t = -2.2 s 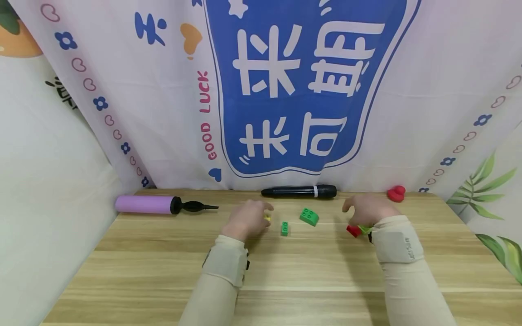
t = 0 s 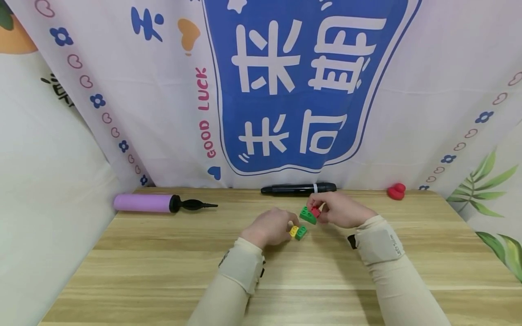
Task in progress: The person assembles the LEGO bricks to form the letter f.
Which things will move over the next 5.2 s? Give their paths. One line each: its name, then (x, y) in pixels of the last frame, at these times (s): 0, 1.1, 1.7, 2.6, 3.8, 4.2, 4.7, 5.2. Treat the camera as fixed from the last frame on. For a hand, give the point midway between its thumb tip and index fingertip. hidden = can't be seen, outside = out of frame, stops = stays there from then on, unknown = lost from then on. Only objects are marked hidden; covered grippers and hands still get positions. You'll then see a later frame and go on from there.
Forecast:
small red brick: (315, 212) (293, 218) (288, 222) stops
lime green flat plate: (365, 222) (365, 222) (365, 222) (365, 222) (365, 222) (365, 222) (365, 222) (352, 232)
left hand: (287, 230) (275, 233) stops
right hand: (308, 215) (286, 222) (281, 226) (282, 228) (283, 229) (284, 230) (349, 213) (341, 218)

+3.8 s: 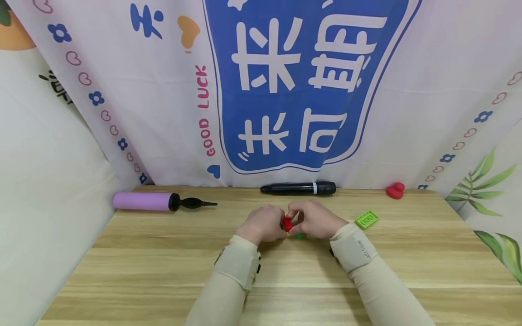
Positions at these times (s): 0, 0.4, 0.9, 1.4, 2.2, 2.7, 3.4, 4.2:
lime green flat plate: (367, 219) (367, 219) (367, 219) (352, 230) (289, 212) (288, 210) (290, 217) (290, 218)
left hand: (274, 232) (278, 233) (275, 232) (275, 232) (278, 226) (276, 220) (274, 223) (274, 224)
right hand: (283, 228) (283, 228) (349, 211) (341, 217) (286, 208) (286, 209) (287, 220) (288, 222)

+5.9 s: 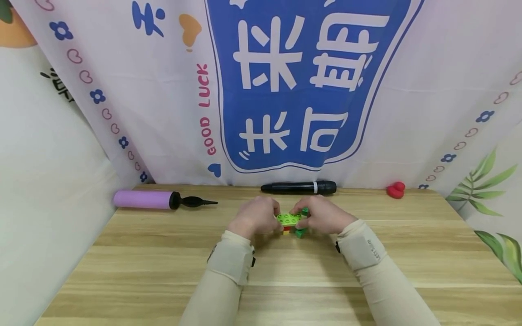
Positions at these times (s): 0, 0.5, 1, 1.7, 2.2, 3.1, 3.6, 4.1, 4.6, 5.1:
small green brick: (299, 233) (299, 233) (300, 225) (304, 204) (287, 216) (285, 218) (287, 218) (289, 219) stops
right hand: (286, 221) (293, 227) (292, 225) (291, 208) (276, 218) (277, 218) (279, 220) (281, 223) stops

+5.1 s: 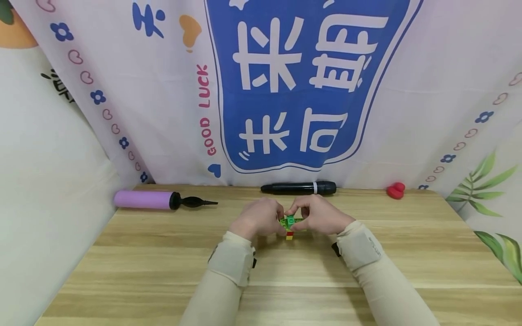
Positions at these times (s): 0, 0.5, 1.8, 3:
right hand: (281, 223) (281, 225) (285, 206) (285, 213)

